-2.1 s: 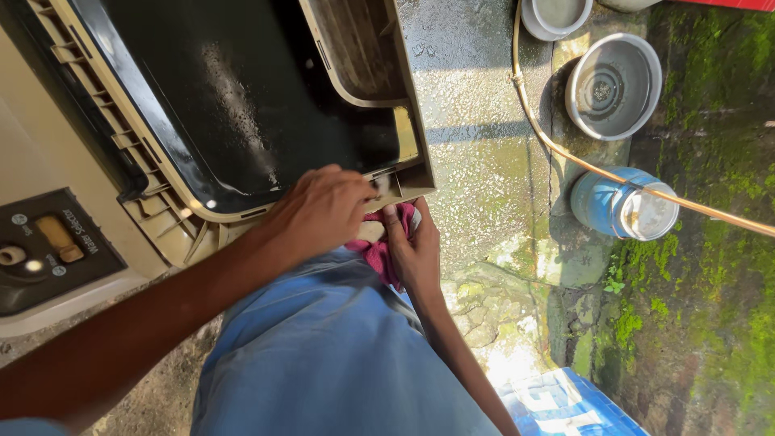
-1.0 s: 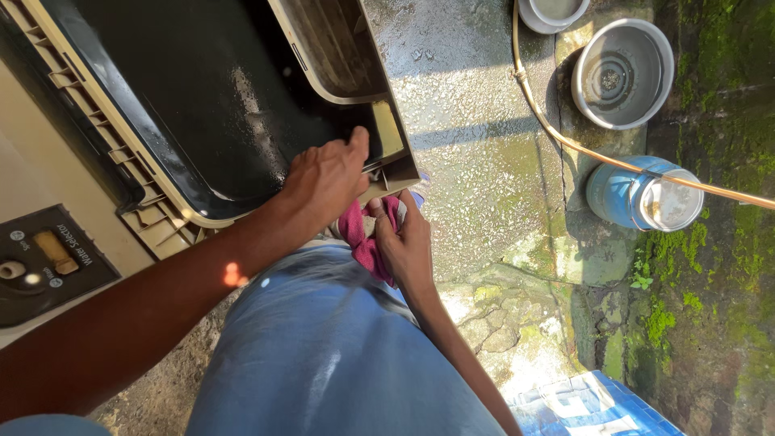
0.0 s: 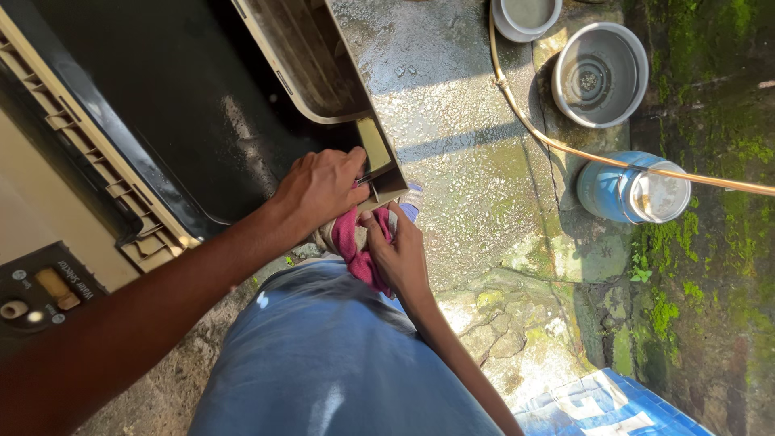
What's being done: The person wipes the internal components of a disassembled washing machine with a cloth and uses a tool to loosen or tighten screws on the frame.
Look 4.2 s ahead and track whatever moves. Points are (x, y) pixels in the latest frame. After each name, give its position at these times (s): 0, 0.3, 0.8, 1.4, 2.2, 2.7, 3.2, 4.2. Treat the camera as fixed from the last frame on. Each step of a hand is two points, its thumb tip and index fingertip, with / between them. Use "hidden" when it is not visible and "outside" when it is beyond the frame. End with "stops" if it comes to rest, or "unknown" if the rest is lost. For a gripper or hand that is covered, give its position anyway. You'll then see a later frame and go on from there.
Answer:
left hand: (366, 188)/(349, 168) (361, 199)/(359, 191) (344, 211)/(362, 193) (342, 211)/(351, 189) (330, 233)/(332, 224) (330, 216)/(333, 222) (326, 225)/(328, 215) (326, 231)/(328, 212)

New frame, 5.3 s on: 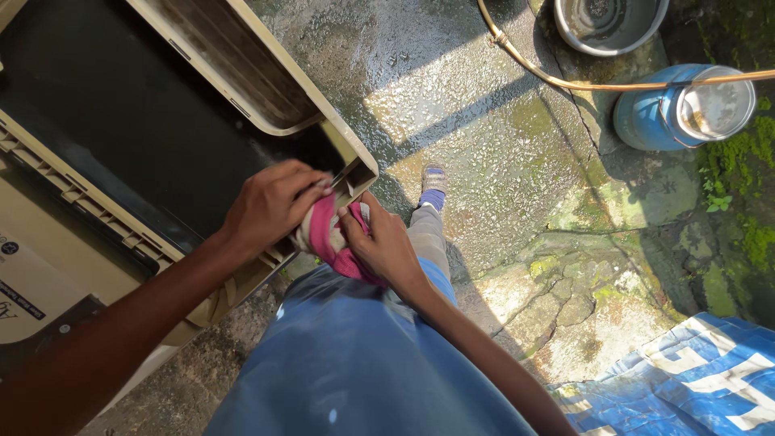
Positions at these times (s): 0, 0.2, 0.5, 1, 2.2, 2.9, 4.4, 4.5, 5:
pink and beige cloth: (331, 234) (334, 235) (337, 231) (337, 231) (334, 239) (349, 244) (356, 227) (364, 230) (379, 239)
left hand: (322, 189)/(325, 176) (326, 186)/(326, 175) (333, 167)/(333, 161) (334, 165)/(333, 160) (316, 206)/(324, 188) (323, 212)/(327, 191) (357, 164)/(358, 151) (374, 163)/(373, 154) (377, 186)/(374, 183)
right hand: (342, 210)/(350, 205) (346, 211)/(355, 209) (347, 215)/(353, 211) (350, 216)/(356, 212) (340, 210)/(346, 206) (340, 209)/(348, 205) (359, 207)/(359, 194) (361, 210)/(359, 190) (376, 209)/(367, 197)

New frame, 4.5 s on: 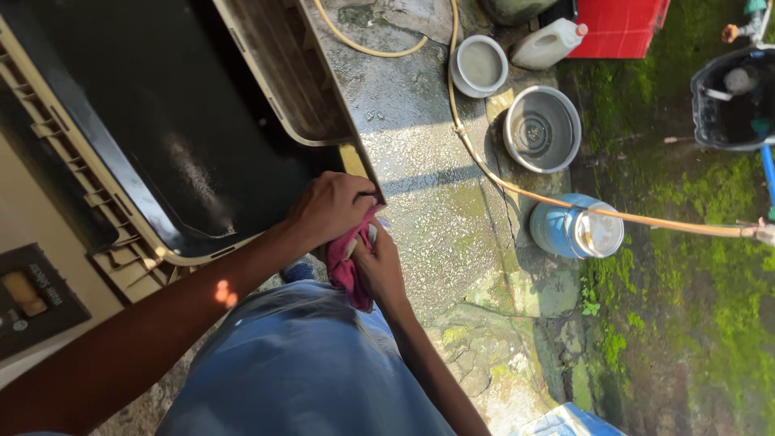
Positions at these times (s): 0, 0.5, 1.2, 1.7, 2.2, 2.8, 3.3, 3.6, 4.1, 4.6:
pink and beige cloth: (349, 252) (358, 264) (365, 261) (351, 251) (355, 251) (363, 256) (367, 255) (367, 258) (367, 255) (362, 248)
left hand: (375, 196)/(374, 187) (368, 216)/(365, 213) (371, 212)/(362, 194) (359, 210)/(345, 195) (351, 205)/(343, 193) (364, 209)/(354, 185) (363, 211)/(355, 188) (358, 207)/(355, 190) (365, 196)/(366, 191) (367, 209)/(357, 184)
right hand: (351, 233)/(351, 215) (363, 236)/(356, 223) (368, 239)/(361, 229) (355, 240)/(352, 234) (348, 236)/(356, 226) (355, 244)/(371, 220) (370, 245)/(392, 207) (363, 242)/(377, 216) (360, 239)/(376, 207) (363, 239)/(383, 208)

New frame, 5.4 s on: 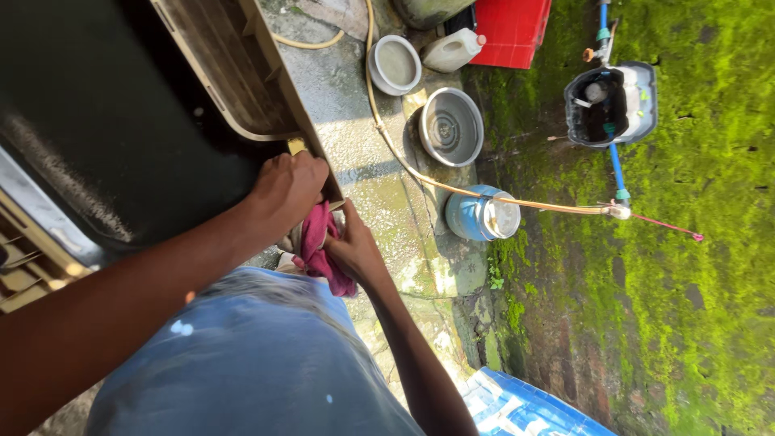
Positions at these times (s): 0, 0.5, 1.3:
pink and beige cloth: (317, 246) (318, 249) (272, 235)
left hand: (320, 194)/(312, 177) (318, 191)/(312, 180) (241, 195)/(237, 189)

